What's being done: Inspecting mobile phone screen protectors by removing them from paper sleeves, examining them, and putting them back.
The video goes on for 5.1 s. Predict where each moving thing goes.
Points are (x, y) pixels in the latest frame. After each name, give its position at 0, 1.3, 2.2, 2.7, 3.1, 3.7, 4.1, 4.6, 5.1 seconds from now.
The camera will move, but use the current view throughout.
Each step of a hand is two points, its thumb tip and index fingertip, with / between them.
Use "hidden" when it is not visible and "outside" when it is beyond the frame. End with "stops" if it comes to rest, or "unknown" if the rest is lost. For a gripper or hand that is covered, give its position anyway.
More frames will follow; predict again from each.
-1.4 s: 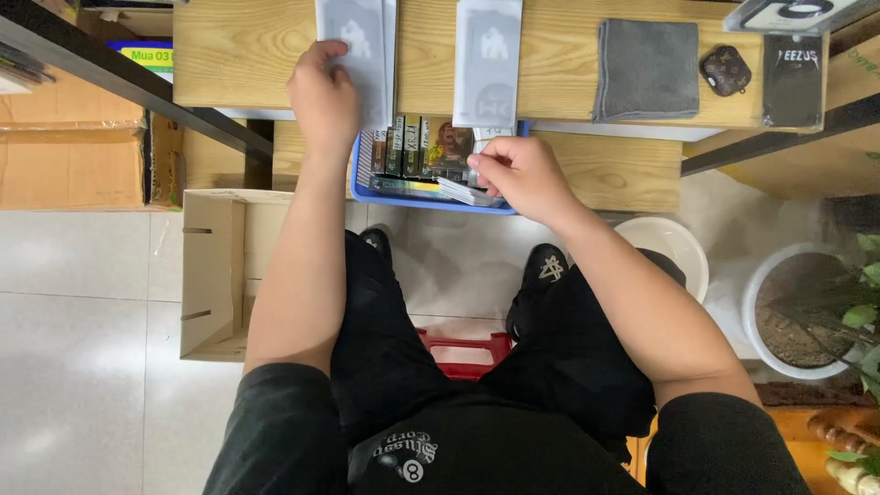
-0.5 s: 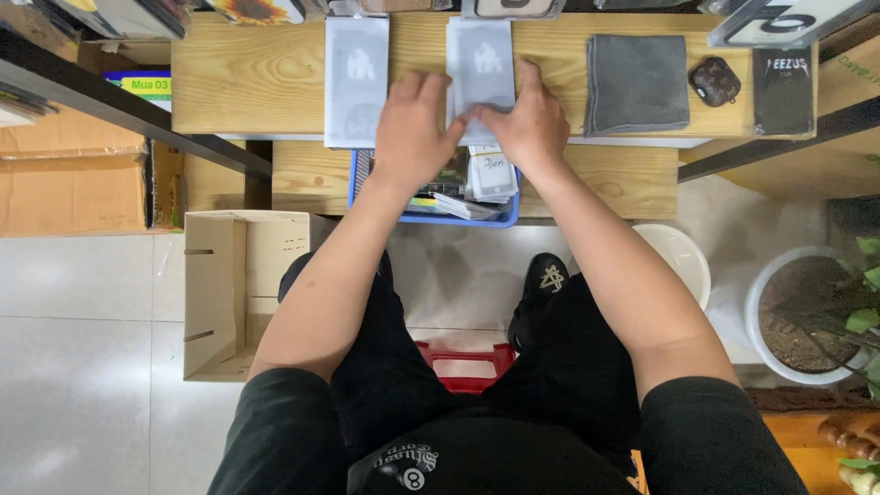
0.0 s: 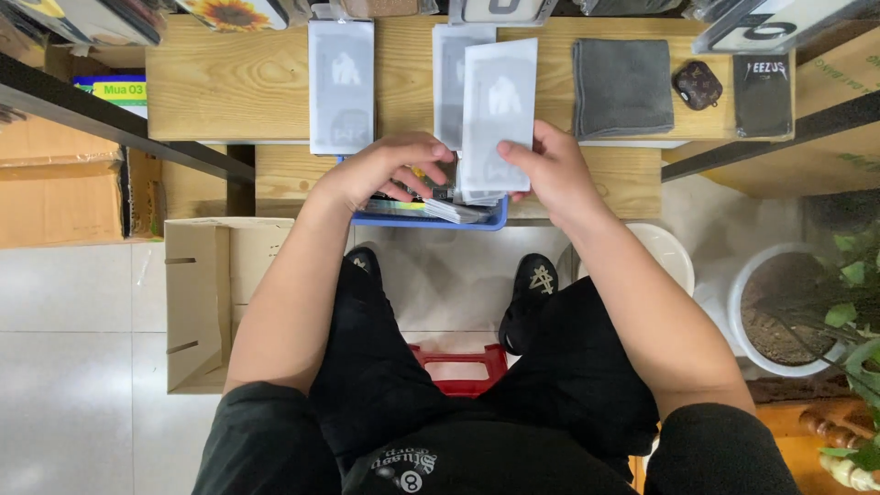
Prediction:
white paper sleeve: (498, 117) (442, 192) (449, 201) (441, 194) (502, 265) (507, 277) (510, 293) (491, 257) (476, 241)
black glass screen protector with gorilla print: hidden hidden (452, 120) (438, 103) (521, 181) (535, 194) (593, 160) (502, 219) (484, 237)
left hand: (448, 149)/(448, 158) (410, 168)/(503, 185) (422, 161)/(503, 175) (437, 162)/(476, 175) (514, 239)/(540, 239) (502, 259)/(553, 262) (510, 277)/(558, 275) (470, 199)/(545, 234) (448, 183)/(527, 219)
right hand: (496, 144)/(500, 140) (443, 249)/(449, 261) (440, 245)/(434, 241) (479, 217)/(474, 209) (549, 195)/(490, 140) (573, 152)/(525, 127) (695, 80)/(614, 76) (566, 128)/(505, 136) (540, 171)/(498, 121)

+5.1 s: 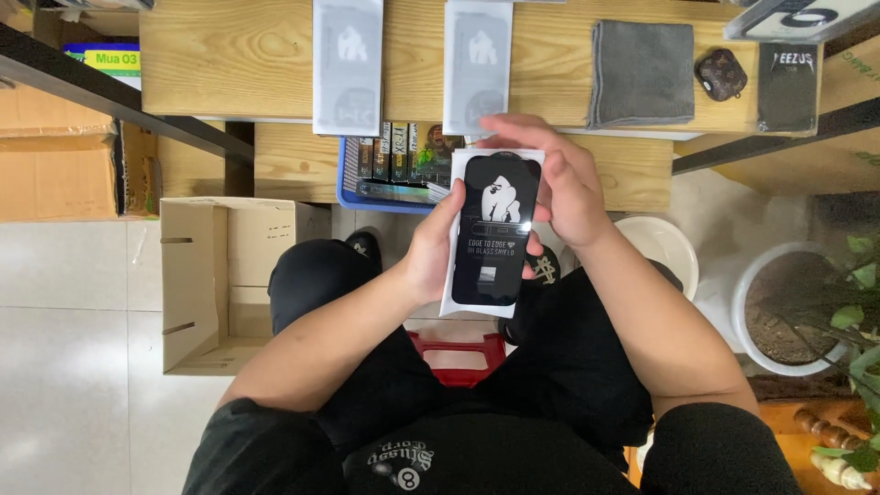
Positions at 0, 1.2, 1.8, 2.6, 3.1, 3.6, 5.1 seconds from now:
white paper sleeve: (488, 234) (419, 175) (456, 202) (421, 181) (416, 178) (459, 207) (462, 214)
black glass screen protector with gorilla print: (495, 228) (423, 179) (463, 207) (428, 184) (423, 179) (464, 212) (474, 221)
left hand: (460, 170)/(541, 211) (365, 133)/(448, 133) (423, 163)/(495, 160) (371, 138)/(453, 139) (367, 135)/(458, 144) (427, 160)/(494, 160) (451, 171)/(508, 173)
right hand: (560, 161)/(516, 106) (446, 309)/(405, 253) (502, 201)/(490, 121) (436, 306)/(397, 245) (436, 321)/(392, 272) (486, 247)/(447, 178) (484, 247)/(449, 175)

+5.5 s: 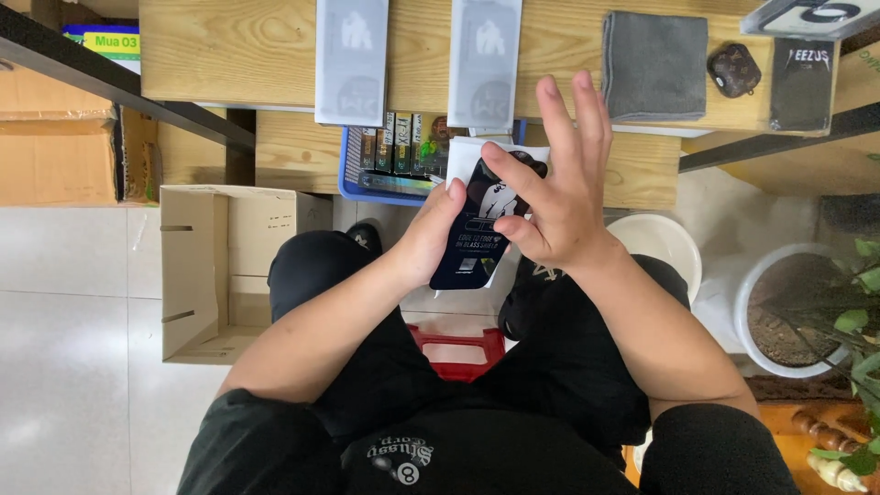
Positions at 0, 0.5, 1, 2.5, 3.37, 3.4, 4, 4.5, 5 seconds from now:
white paper sleeve: (470, 210) (460, 200) (465, 193) (382, 157) (398, 151) (399, 151) (398, 160) (408, 160) (421, 174)
black glass screen protector with gorilla print: (483, 221) (475, 207) (473, 199) (392, 141) (414, 152) (414, 152) (395, 154) (421, 161) (450, 182)
left hand: (463, 186)/(512, 198) (445, 174)/(509, 170) (430, 154)/(502, 152) (330, 106)/(420, 90) (340, 111)/(373, 64) (341, 110)/(374, 64) (327, 104)/(427, 106) (353, 109)/(442, 115) (426, 140)/(435, 96)
right hand: (505, 228)/(484, 148) (521, 205)/(506, 124) (526, 201)/(521, 112) (490, 286)/(452, 213) (472, 299)/(433, 238) (473, 297)/(433, 236) (491, 278)/(457, 209) (477, 305)/(436, 241) (482, 288)/(440, 222)

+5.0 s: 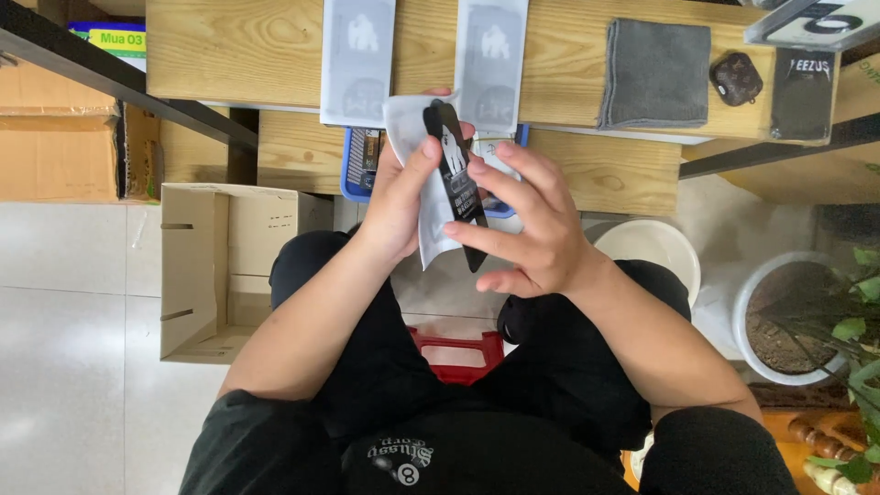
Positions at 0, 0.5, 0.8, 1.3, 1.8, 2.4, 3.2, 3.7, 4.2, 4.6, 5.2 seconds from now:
white paper sleeve: (428, 176) (474, 193) (442, 183) (419, 170) (442, 187) stops
black glass screen protector with gorilla print: (457, 184) (497, 200) (491, 172) (473, 163) (501, 198) stops
left hand: (434, 142)/(443, 99) (517, 239)/(508, 133) (498, 207)/(451, 122) (375, 116)/(442, 105) (420, 131)/(452, 138) (413, 137)/(445, 143) (413, 136)/(445, 139) (417, 137)/(453, 141) (416, 136)/(448, 135) stops
right hand: (488, 290)/(446, 224) (518, 255)/(487, 184) (495, 219)/(529, 106) (477, 209)/(547, 148) (480, 257)/(586, 196) (490, 263)/(598, 199) (489, 263)/(600, 198) (490, 265)/(603, 196) (491, 265)/(601, 199) (488, 264)/(597, 201) (490, 259)/(601, 193)

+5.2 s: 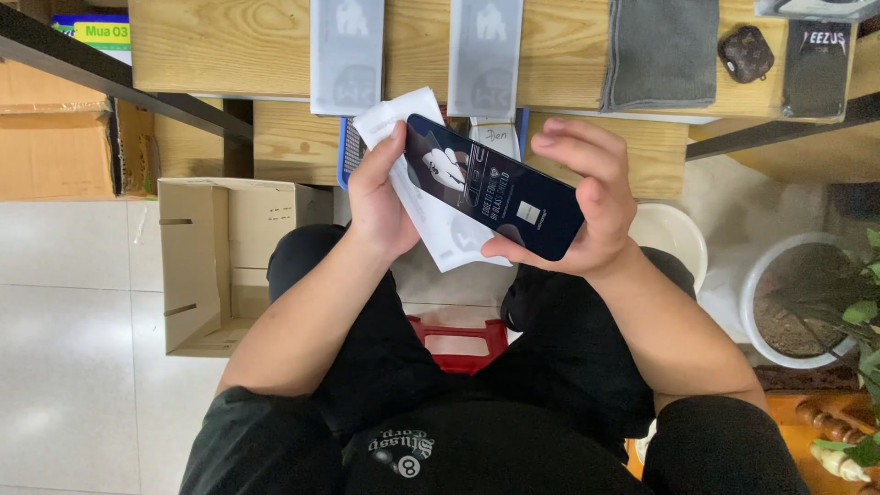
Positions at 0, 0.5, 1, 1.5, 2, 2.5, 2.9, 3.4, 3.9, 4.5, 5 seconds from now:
right hand: (484, 253)/(595, 185) (486, 250)/(595, 180) (483, 250)/(593, 180) (480, 251)/(587, 174) (482, 244)/(585, 165) (477, 237)/(575, 161) (478, 229)/(572, 158) stops

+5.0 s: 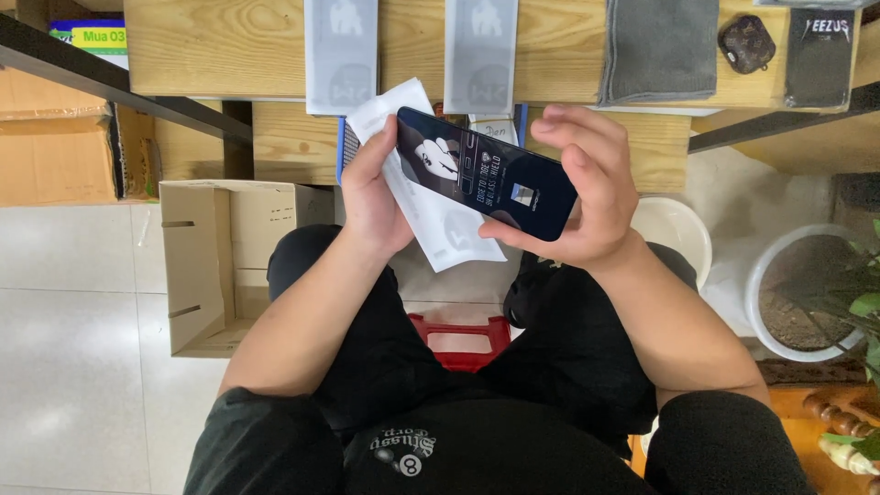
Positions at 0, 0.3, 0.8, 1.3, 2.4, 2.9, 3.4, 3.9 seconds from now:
white paper sleeve: (425, 177) (425, 177) (426, 177) (413, 165) (466, 178) (469, 159) (468, 169) (474, 167)
black glass screen protector with gorilla print: (487, 173) (487, 173) (485, 176) (474, 136) (619, 79) (623, 93) (569, 110) (587, 100)
left hand: (392, 117)/(429, 127) (392, 118)/(423, 123) (393, 120)/(428, 131) (378, 117)/(404, 98) (477, 158)/(481, 159) (471, 155)/(463, 161) (477, 163)/(471, 165) (476, 169)/(478, 167)
right hand: (476, 229)/(570, 153) (476, 229)/(572, 154) (474, 230)/(569, 159) (477, 167)/(543, 88) (702, 106)/(534, 99) (659, 137)/(546, 99) (596, 151)/(519, 111) (618, 129)/(532, 102)

